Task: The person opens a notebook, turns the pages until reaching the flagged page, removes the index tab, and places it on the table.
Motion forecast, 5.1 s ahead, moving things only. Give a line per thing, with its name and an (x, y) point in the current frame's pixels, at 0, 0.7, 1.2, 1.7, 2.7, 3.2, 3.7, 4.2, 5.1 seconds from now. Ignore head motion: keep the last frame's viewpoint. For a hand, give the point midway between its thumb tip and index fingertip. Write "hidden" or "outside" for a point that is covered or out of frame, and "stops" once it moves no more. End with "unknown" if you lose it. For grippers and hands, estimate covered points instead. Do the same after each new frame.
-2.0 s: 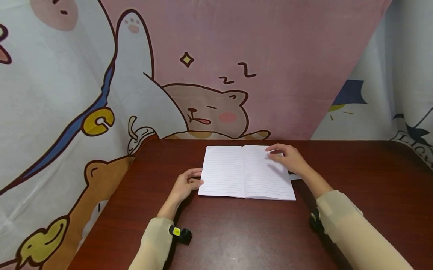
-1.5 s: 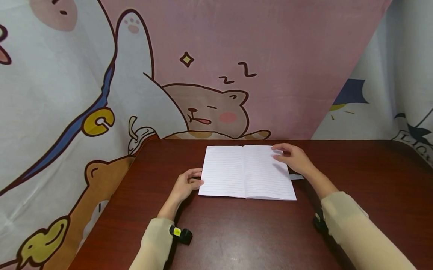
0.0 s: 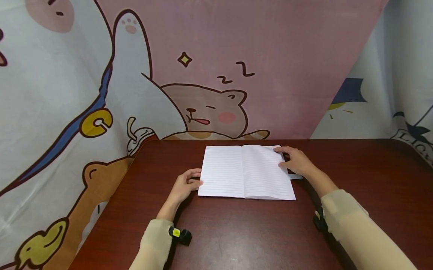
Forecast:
white lined notebook page: (267, 172) (267, 171) (266, 170) (264, 171) (258, 170) (251, 171) (243, 171) (238, 172) (223, 171)
right hand: (282, 157) (284, 155) (284, 157) (275, 156) (263, 159) (260, 160) (256, 160) (251, 161) (241, 168)

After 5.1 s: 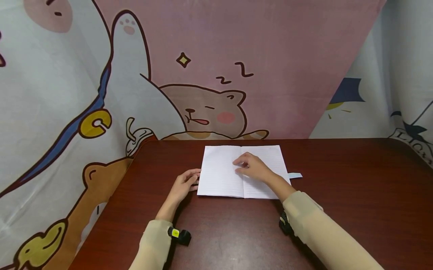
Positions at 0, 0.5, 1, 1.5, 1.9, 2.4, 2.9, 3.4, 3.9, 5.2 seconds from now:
right hand: (240, 168) (240, 168) (243, 166) (245, 164) (248, 162) (252, 159) (256, 158) (260, 156) (265, 154) (270, 154)

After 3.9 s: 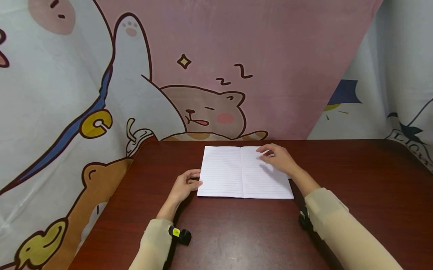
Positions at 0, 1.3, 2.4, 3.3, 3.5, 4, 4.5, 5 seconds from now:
right hand: (264, 155) (269, 154) (277, 155) (278, 154) (277, 152) (286, 148) (277, 152) (270, 157)

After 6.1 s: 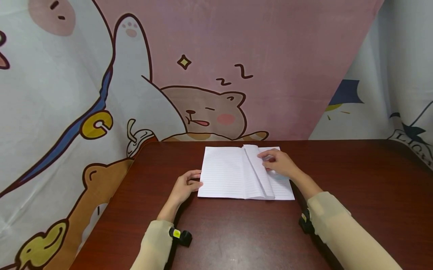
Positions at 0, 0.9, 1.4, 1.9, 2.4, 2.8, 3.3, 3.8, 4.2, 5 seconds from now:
white lined notebook page: (258, 172) (249, 172) (237, 170) (226, 170) (222, 171) stops
left hand: (207, 177) (207, 178) (207, 177) (207, 177) (207, 176) (207, 177) (203, 175) (206, 170) (215, 165) (231, 163)
right hand: (266, 161) (258, 162) (253, 163) (248, 163) (243, 167) (242, 168) (247, 165) (258, 160) (269, 158) (292, 163)

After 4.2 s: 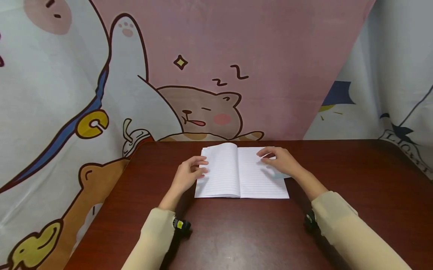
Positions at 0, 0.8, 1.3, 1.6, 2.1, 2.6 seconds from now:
light blue index tab: (282, 175) (282, 175) (282, 175) (283, 176) (285, 177) (291, 169)
left hand: (211, 164) (227, 162) (241, 166) (247, 171) (245, 176) (244, 176)
right hand: (265, 158) (286, 162) (289, 169) (288, 173) (291, 175) (298, 169)

